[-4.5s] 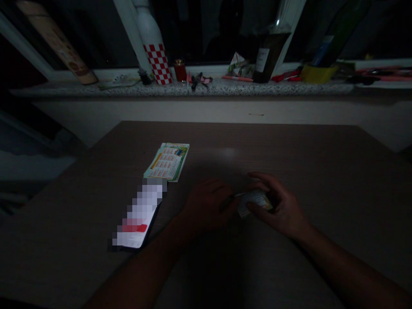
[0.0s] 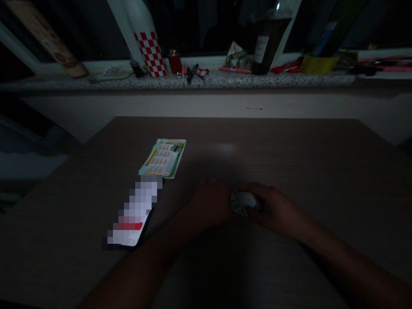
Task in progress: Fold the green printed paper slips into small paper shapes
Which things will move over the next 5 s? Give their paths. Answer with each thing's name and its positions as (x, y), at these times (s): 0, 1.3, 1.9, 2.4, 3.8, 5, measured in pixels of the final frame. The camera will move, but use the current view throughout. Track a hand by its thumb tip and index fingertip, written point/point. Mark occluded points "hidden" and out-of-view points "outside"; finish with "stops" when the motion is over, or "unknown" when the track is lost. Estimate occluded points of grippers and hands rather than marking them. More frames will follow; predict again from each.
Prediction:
folded green printed paper slip: (244, 203) (243, 199) (242, 198) (243, 198) (239, 190) (242, 195)
left hand: (232, 200)/(228, 202) (233, 201)/(228, 203) (244, 210)/(228, 201) (237, 207)/(225, 202) (233, 197)/(232, 198) (241, 202)/(238, 203)
right hand: (247, 208)/(235, 196) (245, 214)/(235, 201) (247, 212)/(235, 201) (248, 212)/(235, 201) (250, 200)/(245, 197) (247, 206)/(246, 208)

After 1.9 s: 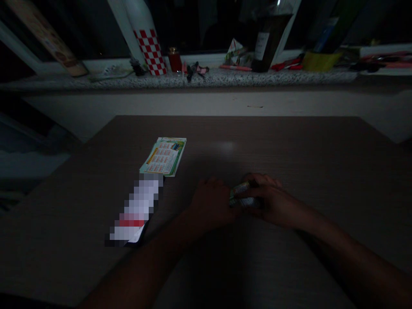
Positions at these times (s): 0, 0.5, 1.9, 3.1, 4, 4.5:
folded green printed paper slip: (242, 196) (243, 196) (239, 187) (243, 192) (242, 189) (235, 192)
left hand: (244, 207)/(229, 199) (237, 205)/(226, 200) (233, 194)/(232, 195) (241, 199)/(239, 200) (234, 194)/(231, 174) (238, 185)/(235, 183)
right hand: (248, 209)/(235, 198) (248, 209)/(235, 198) (250, 197)/(246, 194) (247, 203)/(246, 204) (257, 192)/(257, 194) (256, 190)/(253, 187)

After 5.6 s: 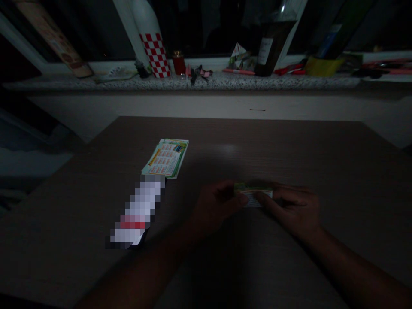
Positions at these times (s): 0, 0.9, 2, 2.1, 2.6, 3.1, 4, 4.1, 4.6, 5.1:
left hand: (248, 199)/(247, 189) (247, 196)/(247, 192) (247, 197)/(247, 194) (247, 197)/(247, 194) (245, 195)/(244, 194) (241, 197)/(241, 195) (239, 199)/(236, 202) stops
right hand: (257, 194)/(269, 211) (257, 194)/(271, 213) (257, 194)/(274, 215) (257, 194)/(274, 215) (251, 199)/(254, 194) (252, 197)/(254, 199) (259, 187)/(256, 199) (259, 187)/(255, 200) (254, 195)/(262, 219) (251, 199)/(260, 220)

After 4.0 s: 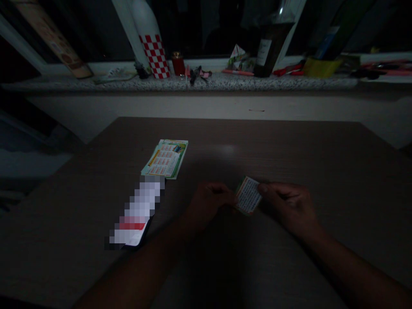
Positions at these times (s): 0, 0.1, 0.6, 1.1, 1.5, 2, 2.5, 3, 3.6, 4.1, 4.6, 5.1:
folded green printed paper slip: (248, 196) (248, 196) (249, 197) (248, 195) (247, 194) (241, 192) (242, 199) (244, 197) (245, 201) (239, 193) (245, 199) (246, 191)
left hand: (238, 199)/(235, 202) (238, 199)/(234, 202) (239, 199)/(234, 202) (237, 197)/(233, 200) (236, 196)/(232, 200) (231, 194)/(227, 197) (233, 196)/(232, 196) (239, 200)/(240, 201) (243, 205)/(241, 208) (223, 189)/(222, 191) (237, 199)/(237, 195) (218, 185)/(222, 181)
right hand: (258, 187)/(255, 200) (258, 187)/(254, 200) (253, 195)/(261, 220) (250, 199)/(259, 221) (248, 202)/(258, 221) (259, 195)/(256, 192) (260, 201)/(254, 198) (254, 203)/(250, 201) (250, 210)/(246, 210) (260, 202)/(255, 204) (254, 205)/(252, 207) (263, 200)/(259, 200)

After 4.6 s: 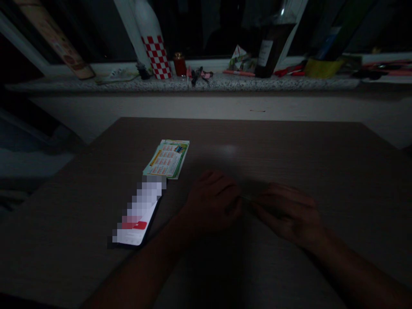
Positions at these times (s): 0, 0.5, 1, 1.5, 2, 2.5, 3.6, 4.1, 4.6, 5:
folded green printed paper slip: (247, 199) (248, 191) (250, 197) (251, 195) (246, 200) (242, 203) (243, 194) (241, 188) (239, 188) (244, 183)
left hand: (239, 199)/(239, 195) (220, 185)/(223, 181) (240, 201)/(245, 199) (239, 201)/(245, 199) (240, 199)/(241, 200) (241, 196)/(242, 198) (239, 188)/(238, 186) (242, 196)/(236, 178) (241, 198)/(234, 173) (234, 198)/(237, 173)
right hand: (256, 205)/(254, 207) (265, 200)/(261, 200) (256, 202)/(252, 201) (257, 194)/(256, 196) (255, 190)/(255, 192) (250, 196)/(248, 192) (254, 190)/(254, 189) (255, 188)/(253, 185) (251, 192)/(250, 190) (255, 190)/(255, 172)

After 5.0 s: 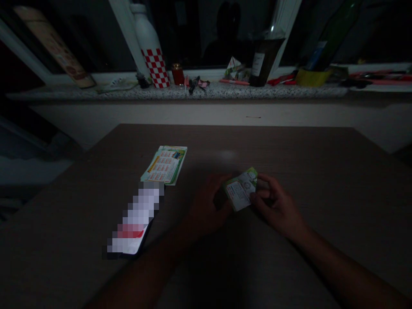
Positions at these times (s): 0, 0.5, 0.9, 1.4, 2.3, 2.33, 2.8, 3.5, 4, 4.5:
folded green printed paper slip: (241, 189) (241, 201) (240, 205) (237, 207) (238, 206) (238, 206) (238, 206) stops
left hand: (230, 204)/(233, 179) (234, 215)/(239, 216) (231, 219)/(237, 220) (230, 209)/(226, 210) (232, 207)/(228, 207) (232, 207)/(228, 207) (232, 207)/(226, 207) (232, 207)/(226, 208) (242, 215)/(224, 207) (226, 213)/(219, 206)
right hand: (252, 195)/(251, 177) (248, 206)/(241, 201) (247, 211)/(240, 206) (245, 219)/(239, 209) (244, 218)/(238, 208) (244, 218)/(237, 208) (243, 218)/(232, 207) (244, 219)/(231, 207) stops

